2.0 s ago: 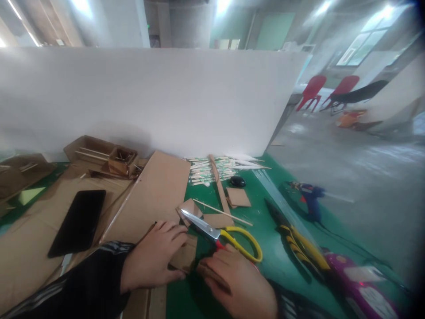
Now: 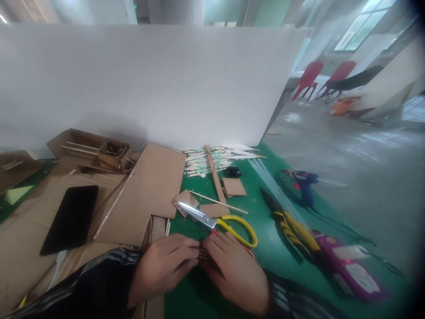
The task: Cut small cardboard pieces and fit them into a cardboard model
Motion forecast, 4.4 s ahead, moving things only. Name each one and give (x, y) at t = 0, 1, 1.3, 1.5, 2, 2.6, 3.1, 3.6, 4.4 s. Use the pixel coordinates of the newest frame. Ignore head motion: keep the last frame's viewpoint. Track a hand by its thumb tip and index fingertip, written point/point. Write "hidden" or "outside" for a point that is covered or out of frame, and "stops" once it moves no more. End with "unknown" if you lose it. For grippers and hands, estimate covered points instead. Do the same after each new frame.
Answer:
small cardboard square: (185, 202) (185, 202) (185, 202) (185, 202) (181, 199) (196, 226) hidden hidden hidden
left hand: (193, 259)/(199, 258) (192, 261)/(209, 254) (193, 262)/(209, 254) (192, 261)/(209, 253) (192, 260)/(209, 253) (193, 261)/(207, 254) (191, 257)/(195, 256) stops
right hand: (205, 259)/(200, 254) (209, 262)/(202, 255) (209, 266)/(201, 256) (207, 250)/(201, 243) (186, 202)/(180, 196) (205, 219)/(200, 218) (210, 246)/(199, 248) (222, 258)/(202, 245) (204, 252)/(193, 248)

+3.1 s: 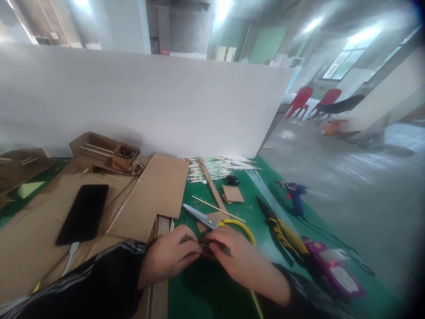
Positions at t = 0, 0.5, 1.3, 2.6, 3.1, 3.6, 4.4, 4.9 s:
left hand: (195, 254)/(198, 253) (196, 253)/(200, 253) (194, 254)/(199, 253) (198, 255)/(204, 241) (194, 259)/(202, 249) (194, 257)/(202, 248) (198, 258)/(203, 245) (201, 272)/(203, 245)
right hand: (213, 242)/(203, 244) (223, 254)/(205, 242) (207, 248)/(198, 244) (211, 259)/(205, 249) (216, 249)/(208, 232) (235, 200)/(228, 191) (220, 261)/(213, 245) (211, 259)/(208, 245)

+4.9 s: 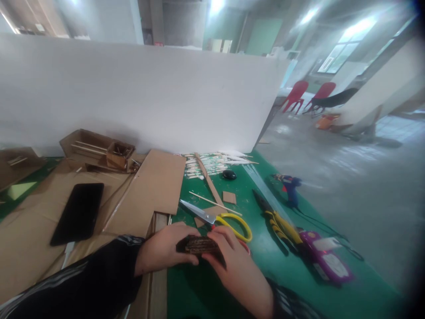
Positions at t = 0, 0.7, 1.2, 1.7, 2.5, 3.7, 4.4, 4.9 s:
stack of cardboard squares: (201, 245) (200, 247) (204, 258) (205, 286) (203, 251) (202, 251) (202, 250) (204, 252)
left hand: (199, 265)/(201, 239) (194, 260)/(199, 233) (199, 270)/(201, 243) outside/(196, 267) (207, 289)/(208, 244) (199, 274)/(212, 247) (197, 271)/(206, 254) (195, 273)/(203, 243)
right hand: (209, 253)/(205, 239) (208, 256)/(199, 239) (218, 257)/(202, 245) (211, 277)/(199, 270) (205, 279)/(204, 224) (200, 275)/(204, 219) stops

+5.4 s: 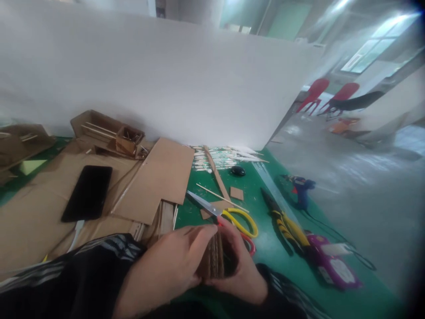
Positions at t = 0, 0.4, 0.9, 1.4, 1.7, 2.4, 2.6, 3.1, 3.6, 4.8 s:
stack of cardboard squares: (213, 255) (213, 255) (211, 248) (210, 249) (212, 247) (227, 265) (226, 263) (216, 242) (209, 255) (207, 262)
few spare cardboard squares: hidden hidden hidden (202, 249) (182, 206) (190, 210) stops
left hand: (199, 266)/(217, 234) (202, 273)/(214, 236) (205, 267)/(213, 231) (203, 270)/(214, 237) (189, 220)/(198, 195) (217, 257)/(219, 249) (219, 254)/(218, 245) (201, 250)/(204, 238) (206, 262)/(209, 251) (202, 270)/(207, 257)
right hand: (207, 283)/(219, 216) (206, 279)/(215, 220) (207, 268)/(207, 227) (206, 267)/(206, 228) (208, 269)/(208, 226) (225, 299)/(230, 235) (224, 297)/(231, 234) (223, 251)/(219, 237) (219, 263)/(214, 261) (221, 268)/(211, 261)

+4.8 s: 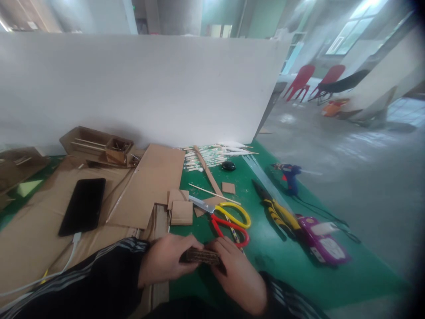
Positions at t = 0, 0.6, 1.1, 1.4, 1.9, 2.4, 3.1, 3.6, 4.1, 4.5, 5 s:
stack of cardboard squares: (202, 257) (202, 257) (202, 257) (202, 257) (193, 274) (197, 268) (200, 246) (197, 253) (197, 254) (200, 248) (211, 246)
left hand: (196, 265)/(201, 252) (196, 263)/(202, 252) (196, 261)/(203, 252) (195, 265)/(200, 250) (189, 276)/(192, 266) (193, 271)/(202, 243) (196, 251)/(193, 226) (192, 256)/(192, 229) (192, 259)/(192, 230) (195, 253)/(192, 222) (196, 254)/(201, 233)
right hand: (215, 261)/(206, 256) (215, 260)/(205, 256) (215, 262)/(205, 257) (206, 277)/(201, 259) (215, 271)/(212, 264) (204, 268)/(206, 267) (204, 247)/(207, 249) (210, 268)/(207, 227) (204, 276)/(194, 233) (206, 270)/(207, 221) (213, 254)/(210, 231)

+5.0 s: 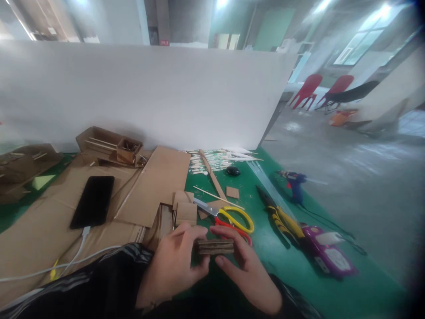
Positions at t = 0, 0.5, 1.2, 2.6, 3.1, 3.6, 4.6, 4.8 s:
stack of cardboard squares: (215, 247) (212, 250) (207, 253) (208, 252) (206, 251) (205, 250) (233, 231) (233, 232)
left hand: (201, 254)/(206, 234) (203, 257)/(206, 243) (201, 258)/(210, 255) (200, 259)/(199, 257) (201, 262)/(214, 256) (202, 268)/(218, 257) (197, 258)/(199, 229) (197, 257)/(200, 234)
right hand: (218, 255)/(215, 232) (220, 256)/(213, 253) (210, 259)/(206, 256) (209, 257)/(207, 255) (210, 258)/(207, 254) (211, 259)/(202, 249) (241, 223)/(224, 213) (240, 223)/(223, 213)

